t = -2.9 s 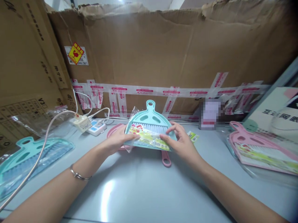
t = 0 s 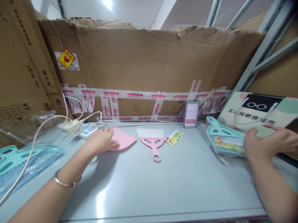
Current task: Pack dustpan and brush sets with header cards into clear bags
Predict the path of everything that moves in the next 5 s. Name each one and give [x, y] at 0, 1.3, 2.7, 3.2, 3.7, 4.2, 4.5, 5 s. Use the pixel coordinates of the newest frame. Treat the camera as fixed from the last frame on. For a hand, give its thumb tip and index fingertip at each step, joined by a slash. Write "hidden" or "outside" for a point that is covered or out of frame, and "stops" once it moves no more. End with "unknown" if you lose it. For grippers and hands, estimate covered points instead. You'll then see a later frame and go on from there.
pink dustpan: [121, 139] [135, 154] [123, 117] [135, 125] [141, 137] [139, 134] [137, 135] [136, 136]
pink brush with white bristles: [152, 141] [152, 141] [147, 139] [151, 137] [145, 132] [139, 134] [138, 134] [136, 134]
left hand: [118, 143]/[113, 137] [128, 137]/[131, 142] [114, 117]/[112, 117] [126, 125]/[129, 122] [130, 128]/[135, 128] [134, 129]/[134, 126] [132, 130]/[132, 127] [131, 129]/[132, 128]
right hand: [244, 129]/[257, 125] [148, 144]/[145, 142] [157, 142]/[153, 143] [165, 134]/[163, 131] [158, 125]/[156, 127] [148, 125]/[147, 127] [144, 124]/[151, 120] [134, 120]/[137, 127]

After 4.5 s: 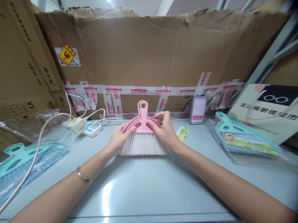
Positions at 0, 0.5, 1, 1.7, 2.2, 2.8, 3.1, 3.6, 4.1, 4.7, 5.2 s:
pink dustpan: [143, 133] [141, 133] [141, 135] [139, 131] [140, 129] [138, 131] [139, 129] [140, 129] [140, 129] [139, 127] [140, 126]
pink brush with white bristles: [143, 131] [141, 131] [141, 133] [139, 130] [140, 127] [138, 129] [139, 127] [140, 127] [140, 127] [139, 126] [139, 124]
colorful header card: [182, 133] [182, 133] [182, 133] [182, 133] [173, 137] [157, 145] [143, 142] [145, 138] [144, 138] [142, 139] [141, 136]
left hand: [136, 127]/[137, 125] [135, 126]/[136, 125] [136, 127]/[138, 126] [134, 130]/[133, 122] [133, 127]/[131, 123] [135, 129]/[133, 124] [136, 130]/[134, 124] [139, 136]/[134, 123] [137, 135]/[132, 124] [135, 133]/[131, 123] [134, 128]/[132, 121]
right hand: [149, 121]/[156, 116] [138, 117]/[141, 124] [139, 120]/[142, 124] [143, 120]/[143, 122] unknown

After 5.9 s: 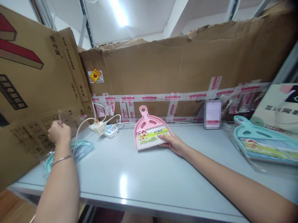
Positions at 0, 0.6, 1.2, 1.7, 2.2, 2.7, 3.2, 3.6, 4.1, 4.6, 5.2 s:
pink dustpan: [151, 129] [158, 130] [169, 123] [168, 123] [168, 128] [168, 169] [169, 132] [161, 127] [157, 129] [161, 128] [156, 134]
pink brush with white bristles: [150, 127] [158, 126] [168, 121] [167, 121] [166, 125] [166, 162] [169, 129] [161, 125] [157, 127] [161, 125] [155, 131]
colorful header card: [153, 135] [160, 134] [171, 127] [170, 127] [172, 133] [173, 170] [173, 137] [162, 132] [160, 135] [162, 133] [157, 138]
clear plastic bag: [67, 122] [126, 133] [136, 142] [142, 145] [136, 147] [158, 144] [156, 120] [158, 118] [155, 120] [158, 122] [156, 127]
left hand: [67, 123]/[64, 123] [116, 118]/[117, 117] [130, 133]/[126, 122] [135, 150]/[138, 143] [120, 141]/[123, 141] [142, 137]/[142, 140] [143, 126]/[146, 126] [144, 127]/[147, 126] [142, 121]/[139, 120] [155, 135]/[153, 126] [153, 140]/[152, 131]
right hand: [158, 136]/[157, 133] [165, 136]/[165, 132] [176, 130]/[175, 126] [176, 129]/[175, 125] [177, 136]/[174, 129] [184, 174]/[177, 162] [177, 143]/[176, 136] [168, 136]/[168, 131] [165, 139]/[165, 134] [169, 137]/[170, 132] [164, 140]/[166, 144]

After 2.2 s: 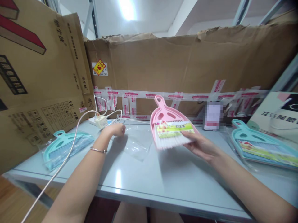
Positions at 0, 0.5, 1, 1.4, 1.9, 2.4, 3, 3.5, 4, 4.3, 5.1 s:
pink dustpan: [170, 125] [169, 163] [172, 129] [164, 124] [160, 125] [164, 124] [158, 130] [155, 132] [157, 129] [158, 127] [161, 127]
pink brush with white bristles: [169, 122] [167, 157] [172, 126] [164, 121] [160, 123] [164, 122] [157, 127] [154, 129] [156, 126] [158, 124] [161, 125]
colorful header card: [175, 129] [174, 165] [175, 133] [165, 128] [162, 131] [165, 129] [159, 134] [156, 134] [158, 131] [158, 129] [162, 129]
clear plastic bag: [136, 142] [159, 140] [160, 116] [162, 115] [158, 116] [162, 118] [158, 124] [156, 128] [158, 126] [159, 125] [162, 129]
left hand: [121, 135]/[124, 135] [144, 132]/[144, 135] [148, 121]/[150, 121] [148, 122]/[151, 121] [145, 116]/[142, 115] [158, 130]/[155, 123] [155, 136]/[154, 128] [150, 134]/[149, 130] [150, 134]/[152, 126] [149, 131]/[148, 127] [151, 132]/[148, 132]
right hand: [180, 133]/[176, 126] [186, 169]/[178, 157] [179, 139]/[178, 133] [170, 133]/[170, 128] [167, 135]/[167, 131] [171, 134]/[172, 129] [166, 136]/[167, 140] [170, 141]/[167, 132] [171, 136]/[172, 134] [170, 136]/[169, 133] [173, 132]/[172, 138]

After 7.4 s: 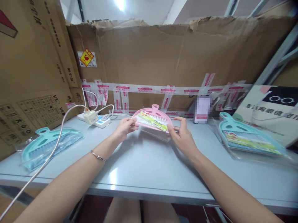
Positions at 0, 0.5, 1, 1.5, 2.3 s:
pink dustpan: [153, 120] [153, 118] [157, 115] [155, 116] [154, 117]
clear plastic bag: [153, 123] [153, 120] [157, 116] [154, 116] [153, 118]
left hand: [137, 119]/[135, 121] [138, 119]/[136, 122] [147, 128]/[145, 120] [142, 119]/[140, 122] [141, 120]/[139, 120]
right hand: [167, 126]/[171, 118] [164, 128]/[164, 124] [173, 121]/[171, 126] [170, 123]/[166, 121] [168, 123]/[172, 119]

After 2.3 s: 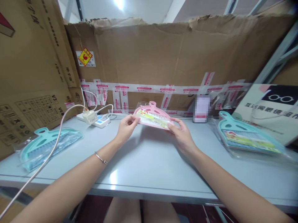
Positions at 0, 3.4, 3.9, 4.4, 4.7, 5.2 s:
pink dustpan: [153, 116] [140, 117] [152, 132] [154, 127] [157, 125] [136, 113]
pink brush with white bristles: [153, 114] [140, 115] [151, 130] [152, 126] [155, 122] [135, 110]
colorful header card: [152, 120] [152, 184] stops
clear plastic bag: [153, 117] [145, 124] [95, 103] [48, 116] outside outside
left hand: [140, 119]/[139, 119] [122, 112]/[129, 111] [92, 104]/[99, 98] unknown
right hand: [167, 123]/[171, 118] [155, 127]/[156, 127] [161, 126]/[161, 125] [163, 123]/[163, 122] [165, 122]/[163, 122] [160, 128]/[160, 125]

